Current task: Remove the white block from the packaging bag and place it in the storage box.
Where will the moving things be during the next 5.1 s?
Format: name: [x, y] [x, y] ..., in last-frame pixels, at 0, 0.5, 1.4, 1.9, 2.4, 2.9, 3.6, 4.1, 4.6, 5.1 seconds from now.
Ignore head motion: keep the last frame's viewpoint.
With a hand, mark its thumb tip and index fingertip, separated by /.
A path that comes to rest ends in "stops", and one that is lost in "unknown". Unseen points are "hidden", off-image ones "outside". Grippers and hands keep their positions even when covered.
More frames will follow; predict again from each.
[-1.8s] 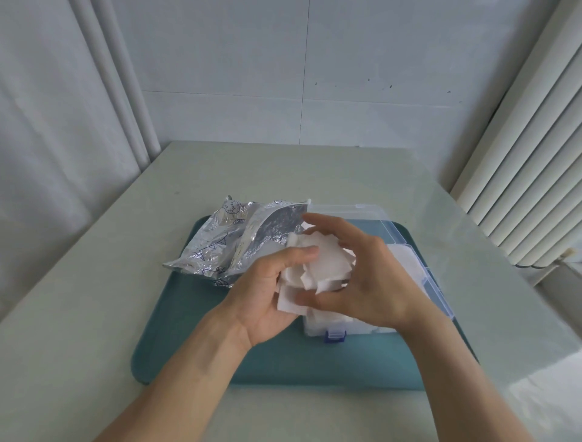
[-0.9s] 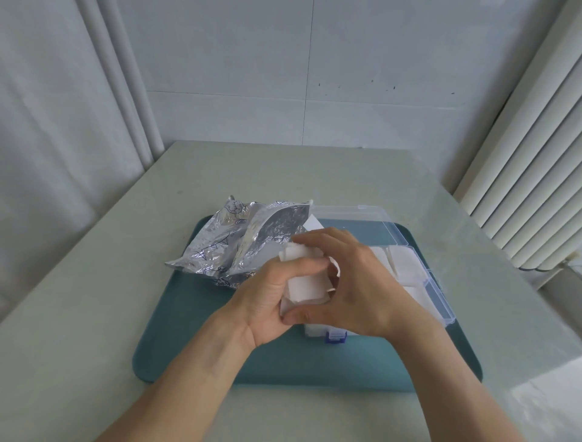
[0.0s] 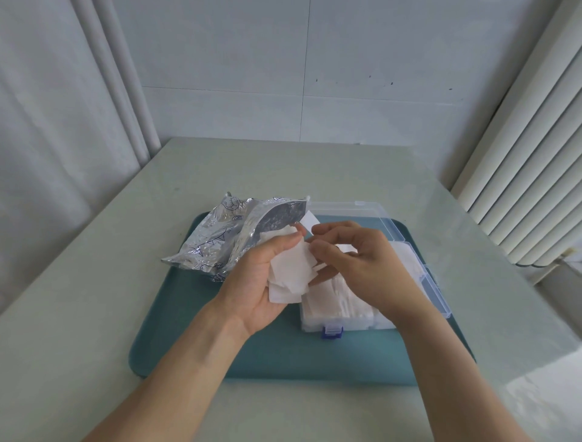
thick stack of white pads: [290, 267] [295, 269] [296, 272] [296, 276] [291, 273] [278, 259] [276, 259] [283, 258] [299, 283] [301, 272]
left hand: [308, 235]/[316, 229] [305, 229]/[326, 244] [298, 231]/[307, 230] [310, 245]/[305, 231] [299, 230]/[302, 231] [293, 214]/[290, 216] [266, 208]/[271, 220] [265, 204]/[291, 218] [324, 260]/[336, 247] [327, 266]/[338, 251]
right hand: [314, 246]/[309, 257] [329, 236]/[328, 247] [315, 247]/[319, 259] [324, 240]/[328, 252] [299, 260]/[309, 261] [295, 243]/[295, 241] [306, 257]/[309, 273] [301, 258]/[315, 266] [283, 331]/[281, 221] [276, 315]/[282, 214]

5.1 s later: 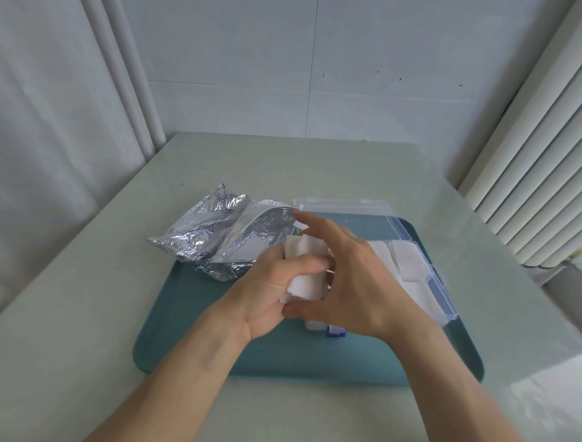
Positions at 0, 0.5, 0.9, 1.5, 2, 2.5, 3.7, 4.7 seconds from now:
thick stack of white pads: [306, 270] [298, 262] [278, 247] [254, 239] [284, 249] [312, 267] [306, 271] [318, 267]
left hand: [333, 265]/[345, 249] [324, 246]/[331, 240] [281, 212]/[280, 208] [245, 203]/[253, 210] [303, 217]/[302, 218] [337, 267]/[349, 252] [338, 260]/[337, 234] [341, 290]/[338, 239]
right hand: [281, 313]/[288, 211] [282, 310]/[294, 214] [283, 267]/[296, 284] [302, 257]/[319, 276] [295, 256]/[323, 286] [297, 302]/[291, 233] [303, 296]/[292, 231] [313, 306]/[302, 256]

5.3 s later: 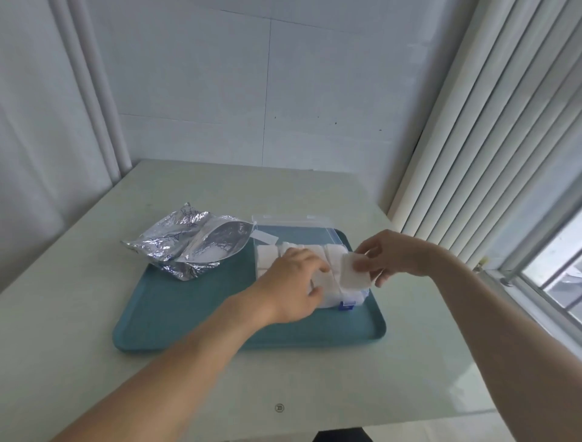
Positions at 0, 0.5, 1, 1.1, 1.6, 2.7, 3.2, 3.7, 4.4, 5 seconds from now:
silver foil packaging bag: [193, 242] [193, 242] [193, 242] [193, 242] [193, 242] [187, 238] [179, 239] [172, 239] [168, 237] [183, 229]
thick stack of white pads: [355, 271] [346, 280] [347, 282] [346, 283] [347, 282] hidden [345, 278] stops
thin stack of white pads: hidden hidden hidden hidden hidden hidden hidden hidden [183, 244] [288, 268]
single white pad: [265, 237] [265, 237] [265, 237] [265, 237] hidden [208, 246] hidden hidden hidden hidden
left hand: [320, 283]/[328, 263] [327, 304]/[332, 283] [328, 302]/[331, 284] [328, 301]/[331, 285] [266, 238]/[275, 239] [176, 255]/[187, 211] [167, 256]/[177, 202] [161, 254]/[166, 207] [172, 249]/[173, 211] [245, 243]/[239, 214]
right hand: [354, 268]/[354, 265] [339, 284]/[345, 265] [345, 293]/[336, 272] [345, 294]/[336, 275] [348, 287]/[341, 274] [202, 243]/[218, 245] [178, 253]/[193, 257] [169, 254]/[178, 258] [186, 246]/[185, 254] [251, 258]/[256, 269]

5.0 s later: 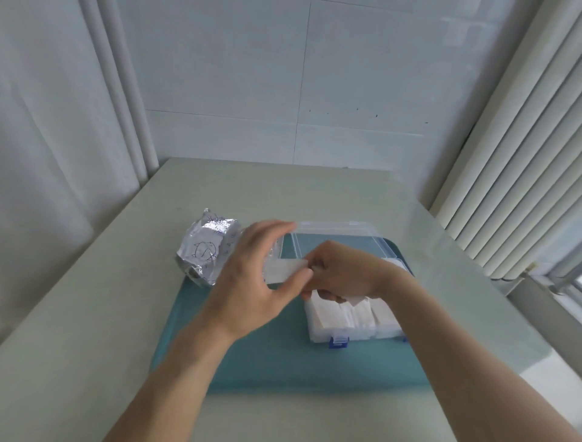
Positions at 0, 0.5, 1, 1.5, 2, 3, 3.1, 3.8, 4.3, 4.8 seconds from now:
thin stack of white pads: [350, 295] [335, 271] [322, 272] [324, 279] [316, 273] [297, 295] [297, 296] [285, 295] [273, 276] [380, 222]
left hand: [302, 266]/[293, 230] [278, 251]/[280, 252] [298, 263]/[302, 269] [314, 269]/[330, 281] [322, 267]/[336, 268] [324, 286]/[330, 285] [325, 287]/[333, 283] [314, 274]/[312, 269] [258, 228]/[268, 256] [301, 260]/[308, 256]
right hand: [304, 281]/[310, 295] [315, 235]/[297, 232] [316, 239]/[318, 229] [333, 229]/[316, 233] [326, 241]/[307, 245] [290, 319]/[278, 266] [292, 318]/[275, 263] [283, 329]/[278, 247] [288, 273]/[283, 291] [390, 230]/[386, 232]

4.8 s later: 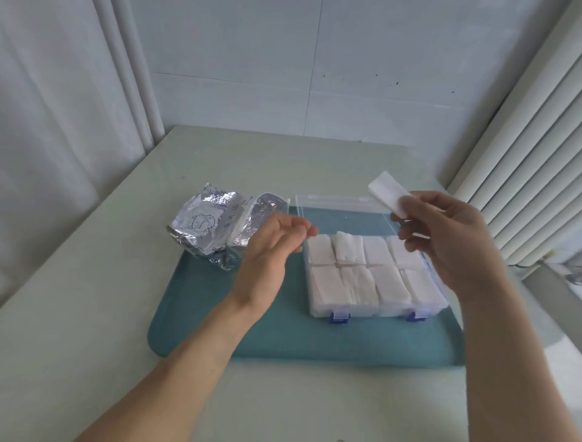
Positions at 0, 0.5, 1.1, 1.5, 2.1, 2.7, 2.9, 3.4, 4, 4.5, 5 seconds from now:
silver foil packaging bag: [226, 223] [226, 223] [226, 223] [226, 223] [226, 223] [239, 217] [226, 211] [248, 228] [233, 240] [268, 228] [318, 204]
thin stack of white pads: [390, 193] [436, 281] [427, 278] [427, 280] [424, 286] [425, 285] [425, 285] [425, 285] [425, 285] [425, 285] hidden
single white pad: hidden hidden hidden hidden hidden hidden hidden hidden hidden [339, 211] [424, 278]
single white pad: hidden hidden hidden hidden hidden hidden hidden hidden hidden [257, 235] [307, 218]
left hand: [302, 232]/[310, 229] [325, 274]/[332, 273] [325, 269]/[330, 273] [325, 270]/[332, 273] [325, 268]/[332, 270] [250, 219]/[228, 203] [224, 221]/[213, 228] [220, 217]/[216, 234] [216, 209]/[215, 216] [229, 203]/[224, 221] [268, 183]/[263, 209]
right hand: [401, 204]/[396, 206] [429, 257]/[412, 266] [426, 252]/[417, 253] [428, 250]/[418, 252] [416, 272]/[412, 265] [424, 283]/[409, 271] [379, 217]/[366, 215] [273, 244]/[286, 257] [243, 256]/[240, 252] [337, 229]/[351, 221] [428, 288]/[436, 270]

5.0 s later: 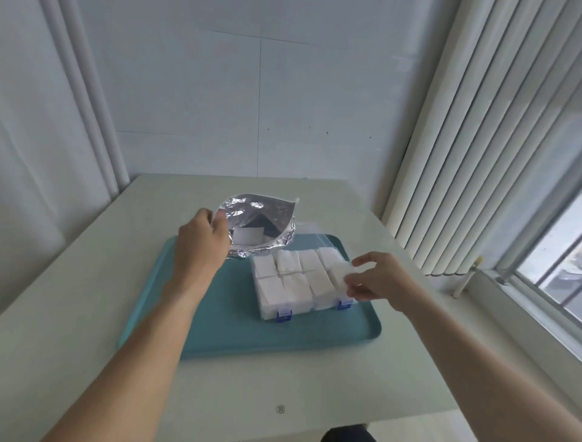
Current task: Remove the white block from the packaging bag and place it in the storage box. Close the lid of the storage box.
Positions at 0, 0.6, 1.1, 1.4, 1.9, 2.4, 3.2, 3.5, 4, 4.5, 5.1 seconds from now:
silver foil packaging bag: [256, 225] [297, 238] [298, 248] [289, 263] [258, 256] [246, 229] [259, 229] [277, 249] [262, 250] [247, 236] [245, 171]
single white pad: [247, 236] [285, 249] [294, 254] [290, 252] [283, 249] [346, 277] [344, 283] stops
left hand: [216, 213]/[213, 232] [263, 215]/[256, 236] [269, 222]/[261, 246] [268, 246]/[268, 260] [236, 234]/[227, 255] [203, 220]/[197, 244] [221, 216]/[214, 237] [252, 220]/[235, 240] [223, 224]/[221, 228] [196, 189]/[199, 191] [200, 178]/[208, 184]
right hand: [346, 283]/[352, 269] [349, 274]/[351, 279] [333, 240]/[323, 238] [302, 272]/[298, 269] [284, 241]/[279, 234] [346, 265]/[349, 267] [339, 286]/[333, 277] [311, 268]/[306, 220] [305, 220]/[311, 218] [281, 253]/[283, 239] [283, 177]/[286, 183]

